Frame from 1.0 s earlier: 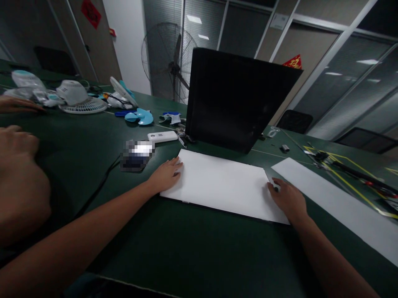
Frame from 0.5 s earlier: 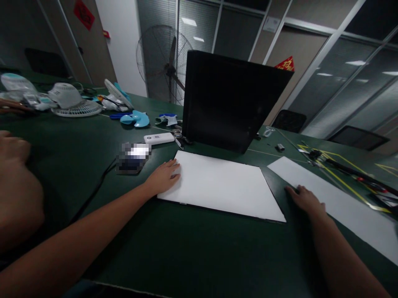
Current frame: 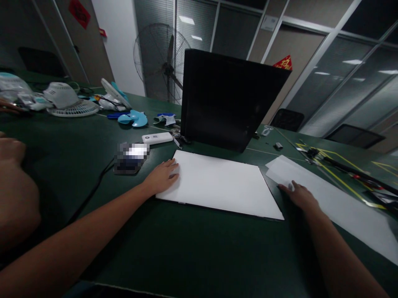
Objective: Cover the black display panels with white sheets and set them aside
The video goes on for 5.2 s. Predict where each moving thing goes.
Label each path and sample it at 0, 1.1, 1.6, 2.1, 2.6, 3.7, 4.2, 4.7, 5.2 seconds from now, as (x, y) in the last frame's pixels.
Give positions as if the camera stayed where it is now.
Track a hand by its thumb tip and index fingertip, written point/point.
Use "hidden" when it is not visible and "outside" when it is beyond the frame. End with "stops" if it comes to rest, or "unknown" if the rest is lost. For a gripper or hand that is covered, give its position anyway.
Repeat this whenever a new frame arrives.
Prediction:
translucent white sheet: hidden (270, 190) (249, 189) (230, 185) (222, 184) stops
matte white sheet: (339, 195) (339, 195) (339, 195) (339, 195) (339, 195) (339, 195) (343, 206) (311, 191) (258, 191)

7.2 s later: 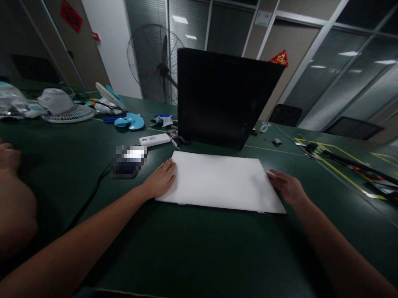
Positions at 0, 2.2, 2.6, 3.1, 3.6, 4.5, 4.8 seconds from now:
black display panel: hidden (317, 237) (307, 226) (291, 218) (240, 200) (226, 185) (226, 185)
matte white sheet: (218, 181) (339, 218) (339, 220) (327, 195) (328, 186) (304, 195) (252, 191)
left hand: (174, 176)/(175, 165) (267, 208)/(273, 203) (267, 208)/(275, 204) (236, 222)/(249, 214) (179, 223)/(197, 213) (190, 216)/(197, 184) (188, 220)/(195, 183)
right hand: (273, 174)/(268, 172) (382, 248)/(371, 232) (297, 216)/(290, 201) (288, 190)/(287, 184) (300, 182)/(294, 183) (268, 179)/(268, 178) (230, 202)/(223, 195)

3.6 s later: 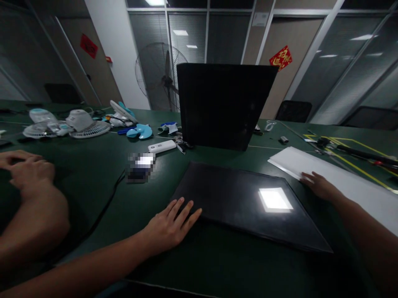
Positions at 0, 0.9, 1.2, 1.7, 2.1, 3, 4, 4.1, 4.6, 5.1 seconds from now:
black display panel: (241, 199) (227, 185) (227, 185) (227, 185) (227, 185) hidden hidden hidden hidden hidden
translucent white sheet: hidden (320, 181) (320, 181) (320, 181) (320, 181) (320, 181) (320, 181) (335, 187) (326, 189) (328, 194)
matte white sheet: (336, 182) (306, 193) (255, 191) (232, 183) (233, 185) (230, 185) (226, 186) stops
left hand: (185, 221)/(201, 211) (195, 215)/(201, 186) (193, 218)/(199, 185) (186, 202)/(189, 168) (189, 182)/(184, 168) (189, 192)/(190, 175) (187, 190)/(186, 174) stops
right hand: (308, 180)/(302, 181) (271, 178)/(271, 177) (233, 202)/(226, 195) (220, 206)/(214, 194) (279, 177)/(282, 177) (274, 181)/(276, 177) (300, 181)/(317, 180) (299, 181)/(311, 179) (298, 176)/(300, 179) (298, 178)/(300, 176)

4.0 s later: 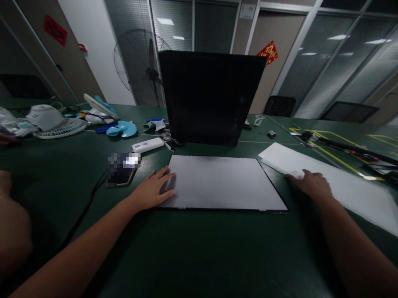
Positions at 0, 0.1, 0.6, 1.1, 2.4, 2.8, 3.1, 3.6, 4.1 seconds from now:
translucent white sheet: (325, 180) (325, 181) (319, 184) (318, 189) (214, 186) stops
right hand: (288, 174)/(303, 172) (287, 174)/(298, 171) (287, 169)/(288, 172) (286, 171)/(288, 169) (247, 183)/(245, 180) (246, 184)/(242, 177) (268, 172)/(271, 173) (273, 171)/(274, 170) (289, 174)/(290, 174)

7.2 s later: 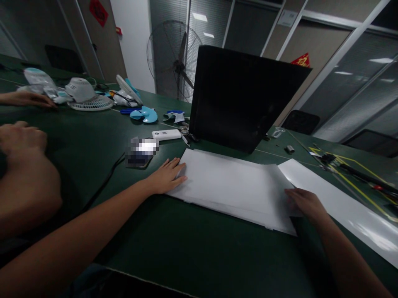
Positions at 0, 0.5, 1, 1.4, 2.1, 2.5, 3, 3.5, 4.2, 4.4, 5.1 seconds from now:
thin white sheet: (235, 185) (229, 187) stops
glossy white sheet: (342, 207) (342, 207) (342, 207) (342, 207) (347, 215) (345, 216) (349, 219) (352, 221) (261, 193) (260, 193) (242, 190)
right hand: (285, 190)/(286, 194) (276, 200)/(278, 205) (277, 196)/(292, 211) (302, 191)/(312, 186) (298, 190)/(306, 189) (297, 191)/(302, 190) (303, 192)/(307, 187) (308, 191)/(316, 183) (243, 212)/(234, 195) (243, 211)/(236, 197) (282, 188)/(293, 188)

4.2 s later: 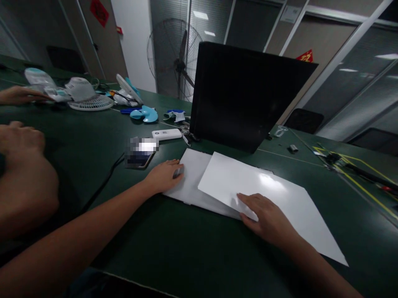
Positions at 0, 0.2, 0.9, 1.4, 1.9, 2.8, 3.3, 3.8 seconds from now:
glossy white sheet: (264, 197) (263, 196) (244, 192) (232, 187) (229, 186) (230, 186) (233, 188) (229, 188)
right hand: (245, 215)/(236, 197) (246, 214)/(237, 199) (286, 190)/(297, 189) (276, 191)/(282, 181) (274, 190)/(280, 179) (277, 188)/(280, 182) (303, 185)/(300, 178) (283, 190)/(283, 185)

